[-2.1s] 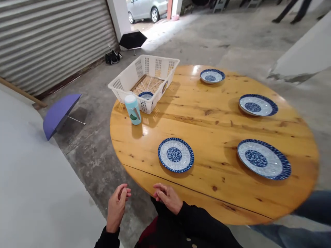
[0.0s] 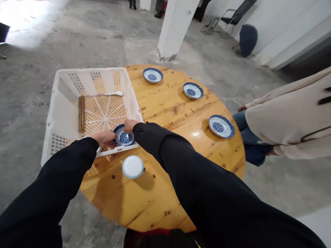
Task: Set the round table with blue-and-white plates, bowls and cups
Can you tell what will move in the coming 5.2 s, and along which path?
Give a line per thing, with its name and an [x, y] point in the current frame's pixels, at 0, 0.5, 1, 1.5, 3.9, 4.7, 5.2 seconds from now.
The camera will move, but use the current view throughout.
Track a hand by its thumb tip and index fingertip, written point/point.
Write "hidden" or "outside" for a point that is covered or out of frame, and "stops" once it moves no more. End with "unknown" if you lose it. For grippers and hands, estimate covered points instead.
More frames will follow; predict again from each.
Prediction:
stack of blue-and-white bowls: [124, 136] [118, 130] [154, 97] [223, 171] [184, 115] [189, 112] [183, 108]
left hand: [121, 141]/[119, 140] [117, 133]/[114, 132] [147, 97]/[141, 109] [230, 185]/[221, 192] unknown
right hand: [124, 133]/[124, 129] [122, 126]/[122, 122] [168, 87]/[166, 96] [223, 157]/[218, 160] [186, 109]/[181, 110] [194, 111]/[195, 114] [189, 108]/[189, 110]

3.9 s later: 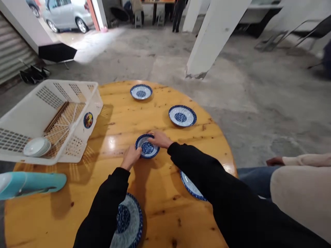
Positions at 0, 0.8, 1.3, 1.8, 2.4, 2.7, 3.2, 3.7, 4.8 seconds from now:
stack of blue-and-white bowls: [147, 147] [148, 145] [143, 138] [141, 141] [141, 141] [141, 141] [141, 141] [141, 141] hidden
right hand: [149, 140]/[148, 139] [156, 146]/[155, 150] [152, 140]/[151, 143] [148, 137]/[148, 142] [163, 194]/[165, 187] [150, 238]/[152, 223] outside [156, 140]/[157, 138] [156, 138]/[154, 135]

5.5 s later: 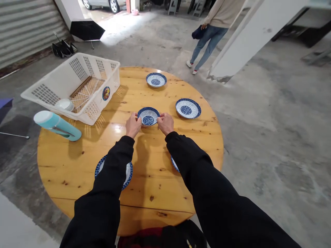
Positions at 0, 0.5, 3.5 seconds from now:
blue-and-white bowl: [148, 116] [144, 114] [181, 84]
left hand: [139, 119]/[139, 117] [138, 114]/[134, 112] [207, 94]/[199, 103]
right hand: [159, 119]/[157, 117] [153, 114]/[153, 116] [196, 54]/[192, 57]

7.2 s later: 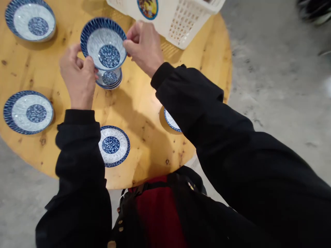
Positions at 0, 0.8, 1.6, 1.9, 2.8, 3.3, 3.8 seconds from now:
blue-and-white bowl: [104, 45] [190, 112] [186, 111] stops
blue-and-white plate: [172, 119] [172, 119] [172, 119] [172, 119] [172, 119] [182, 113] [183, 113]
left hand: [92, 55]/[93, 44] [183, 122]/[177, 109] [173, 111]/[171, 104] [159, 108]/[160, 103] [164, 120]/[161, 116] [166, 121]/[169, 120] [167, 122]/[169, 122]
right hand: [125, 42]/[124, 43] [206, 113]/[205, 113] [206, 108]/[205, 109] [201, 112]/[203, 113] [207, 115]/[208, 115] [200, 117]/[197, 118] [199, 118]/[198, 119]

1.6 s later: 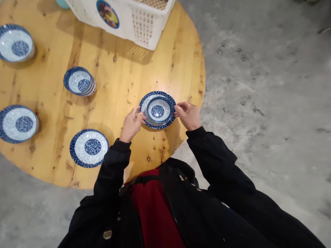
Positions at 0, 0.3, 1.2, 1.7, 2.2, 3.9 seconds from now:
blue-and-white bowl: [78, 81] [78, 81] [78, 81] [78, 81] [78, 81] [68, 90]
left hand: [141, 113]/[142, 107] [126, 111]/[129, 107] [136, 122]/[136, 118] [140, 123]/[144, 121] [141, 123]/[144, 123] unknown
right hand: [174, 107]/[175, 108] [170, 111]/[173, 111] [177, 113]/[181, 112] [171, 115]/[171, 117] [172, 117]/[173, 117] [80, 91]/[83, 90]

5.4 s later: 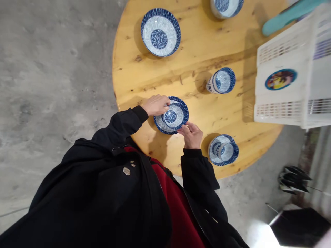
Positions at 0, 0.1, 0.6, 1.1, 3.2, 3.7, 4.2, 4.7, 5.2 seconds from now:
blue-and-white bowl: [224, 80] [224, 80] [224, 80] [224, 80] [225, 73] [234, 25] [159, 14] [158, 17] [156, 21]
left hand: [165, 108]/[166, 111] [166, 108]/[167, 108] [137, 129]/[137, 124] [121, 154]/[125, 146] [221, 69]/[224, 68] outside/[231, 7] outside/[162, 5] outside/[163, 10] outside/[157, 10]
right hand: [182, 124]/[184, 123] [184, 124]/[186, 124] [183, 167]/[180, 163] [167, 175]/[163, 167] unknown

